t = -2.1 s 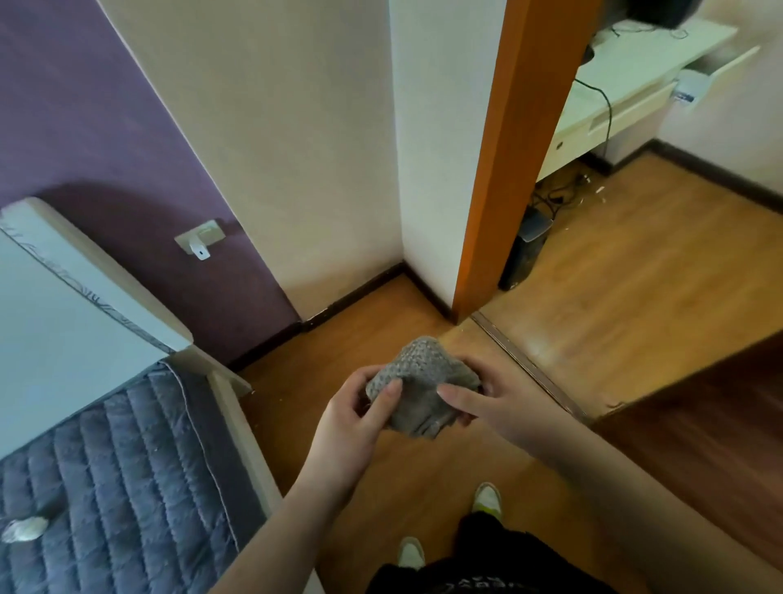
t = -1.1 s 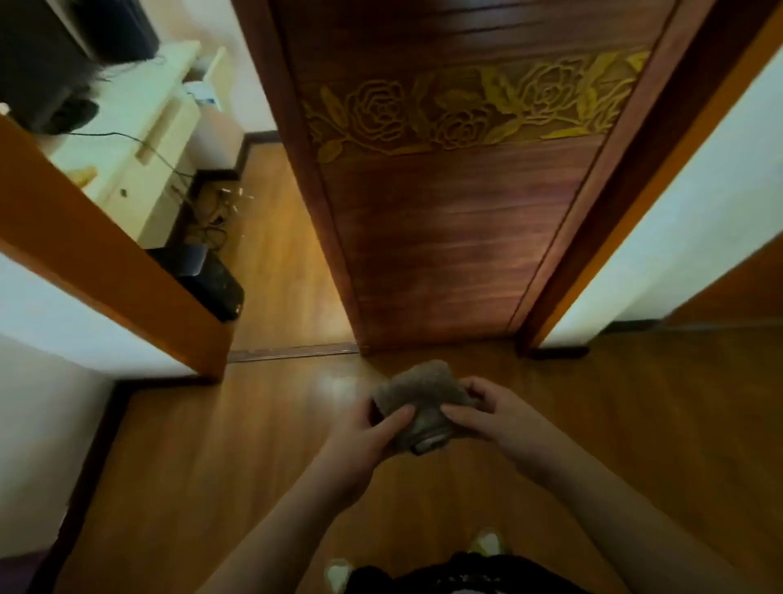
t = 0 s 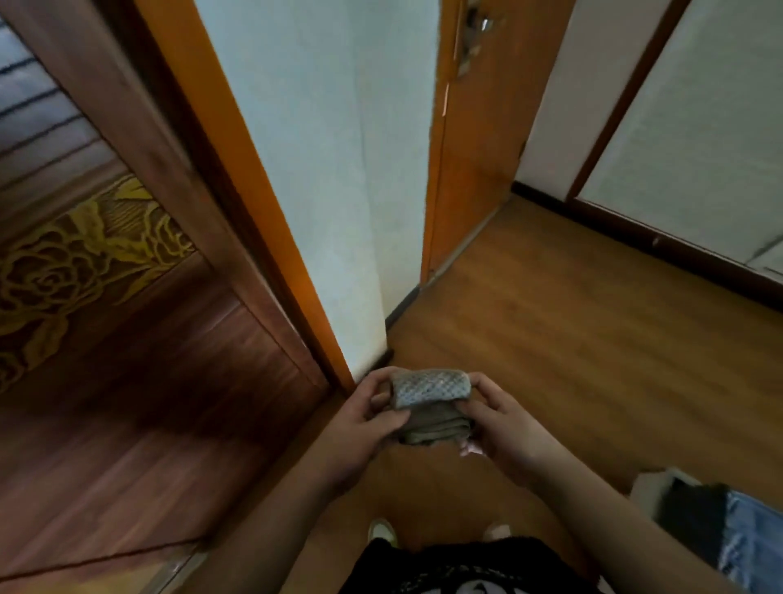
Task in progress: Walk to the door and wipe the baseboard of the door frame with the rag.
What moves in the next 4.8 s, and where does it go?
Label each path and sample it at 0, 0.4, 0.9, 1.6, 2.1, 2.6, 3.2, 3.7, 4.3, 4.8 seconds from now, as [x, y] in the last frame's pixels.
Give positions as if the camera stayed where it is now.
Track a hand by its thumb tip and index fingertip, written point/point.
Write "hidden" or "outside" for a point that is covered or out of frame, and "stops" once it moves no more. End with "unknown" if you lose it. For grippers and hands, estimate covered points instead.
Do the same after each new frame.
gray textured rag: [431, 402] [586, 336] [648, 282] [523, 182] [492, 159] [526, 183] [512, 255] [471, 280] [438, 345] [398, 377]
left hand: [412, 409]/[409, 372] [556, 338]/[570, 315] [623, 282]/[644, 263] [539, 187]/[515, 169] [509, 162]/[487, 148] [540, 179]/[516, 186] [521, 251]/[511, 257] [474, 271]/[471, 283] [439, 337]/[437, 349] [401, 370]/[396, 381]
right hand: [450, 400]/[442, 390] [627, 336]/[588, 329] [674, 269]/[628, 282] [536, 187]/[515, 172] [494, 164]/[479, 146] [494, 162]/[471, 169] [440, 221]/[421, 229] [412, 260]/[402, 272] [400, 318]/[389, 328] [380, 336]/[376, 342]

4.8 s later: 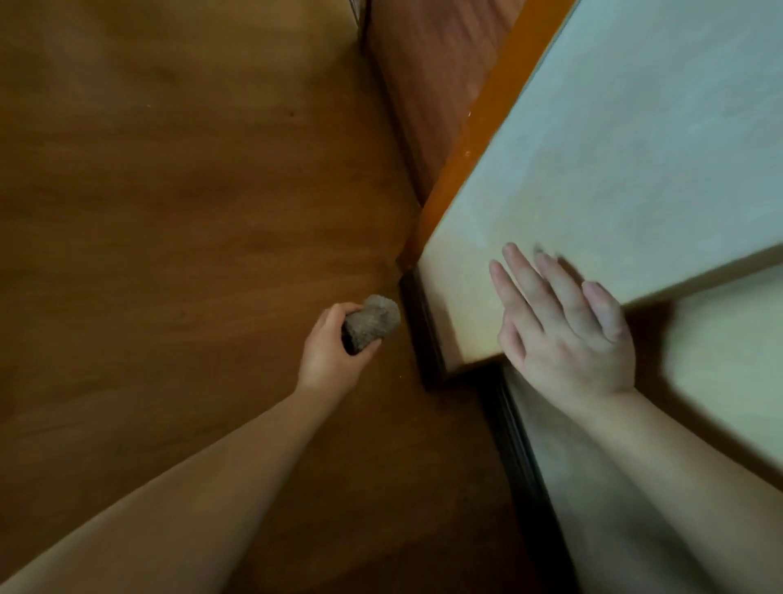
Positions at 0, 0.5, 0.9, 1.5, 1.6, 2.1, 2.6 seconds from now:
gray textured rag: [371, 322] [380, 306] [387, 284] [400, 281] [400, 282] [400, 284] [397, 271]
left hand: [379, 341]/[364, 309] [387, 319]/[364, 297] [394, 297]/[372, 273] [409, 294]/[385, 269] [409, 300]/[386, 272] [405, 304]/[387, 274] [403, 291]/[388, 263]
right hand: [503, 314]/[496, 263] [504, 307]/[498, 257] [514, 297]/[505, 254] [491, 323]/[502, 257] [478, 317]/[490, 241] [497, 265]/[509, 183] [506, 256]/[526, 185]

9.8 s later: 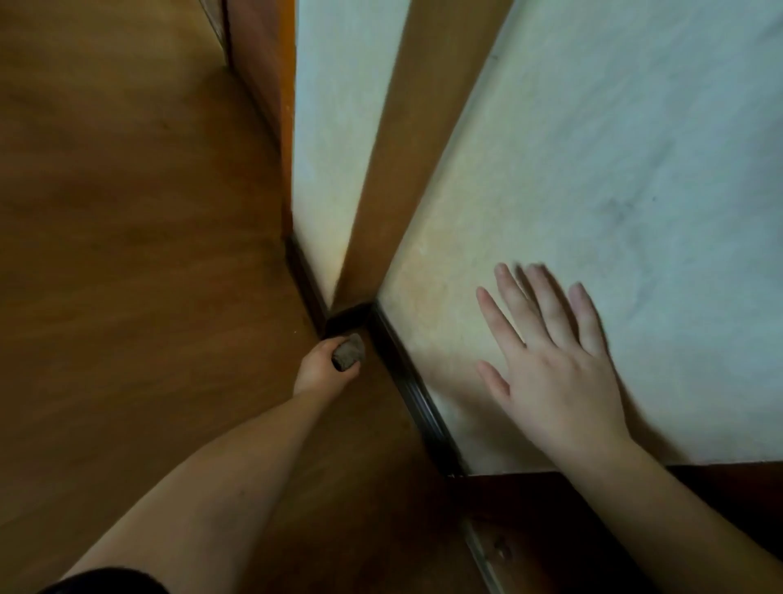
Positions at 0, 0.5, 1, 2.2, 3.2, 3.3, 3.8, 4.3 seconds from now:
gray textured rag: [347, 353] [358, 346] [365, 331] [437, 498] [375, 322] [377, 327] [409, 392] [442, 460]
left hand: [359, 364]/[343, 338] [370, 356]/[353, 333] [377, 340]/[359, 318] [445, 515]/[440, 480] [382, 334]/[371, 310] [386, 338]/[375, 313] [420, 406]/[406, 377] [453, 474]/[438, 439]
right hand: [483, 355]/[487, 285] [488, 349]/[504, 281] [493, 349]/[503, 286] [477, 350]/[503, 298] stops

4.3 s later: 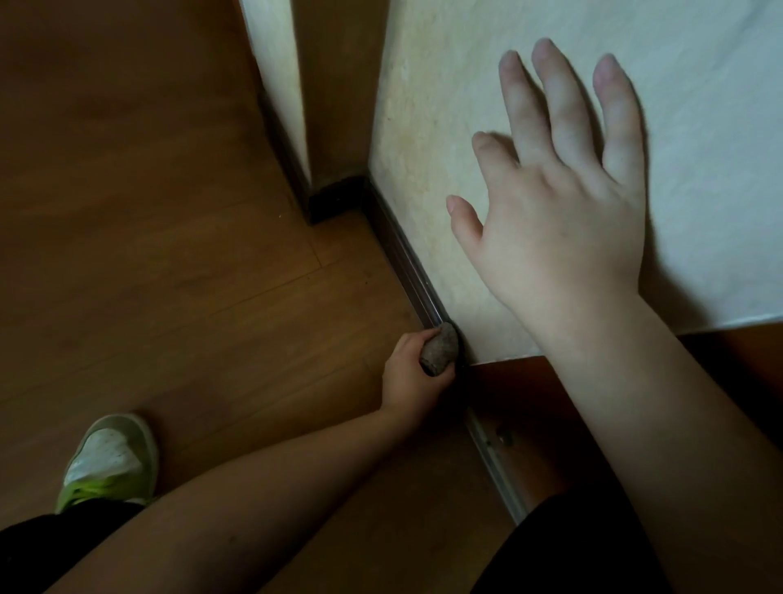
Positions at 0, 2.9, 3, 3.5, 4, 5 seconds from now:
gray textured rag: [439, 349] [278, 197] [277, 191] [146, 198] outside hidden
left hand: [451, 364]/[436, 328] [284, 215]/[281, 189] [285, 211]/[282, 181] [167, 232]/[156, 170] outside unknown
right hand: [456, 175]/[507, 102] [473, 184]/[502, 87] [478, 208]/[503, 112] [473, 216]/[495, 104] unknown

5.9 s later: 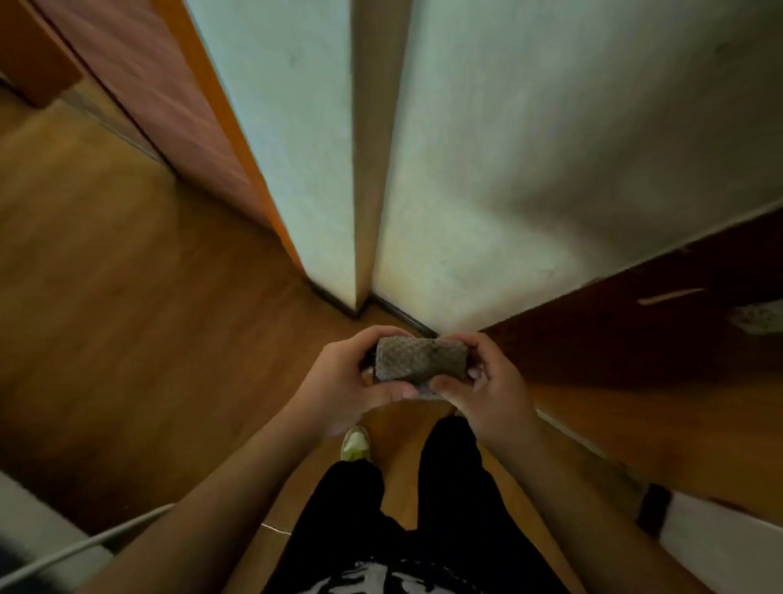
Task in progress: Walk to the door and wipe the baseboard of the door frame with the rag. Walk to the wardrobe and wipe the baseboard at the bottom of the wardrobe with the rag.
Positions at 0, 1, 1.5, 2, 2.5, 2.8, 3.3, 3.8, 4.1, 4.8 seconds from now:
gray textured rag: [421, 361] outside outside outside outside outside [703, 539] [647, 494] [653, 494] [654, 495]
left hand: [422, 389]/[414, 338] outside outside outside outside outside [694, 547]/[707, 534] [642, 501]/[650, 487] [646, 500]/[655, 488] [646, 501]/[658, 487]

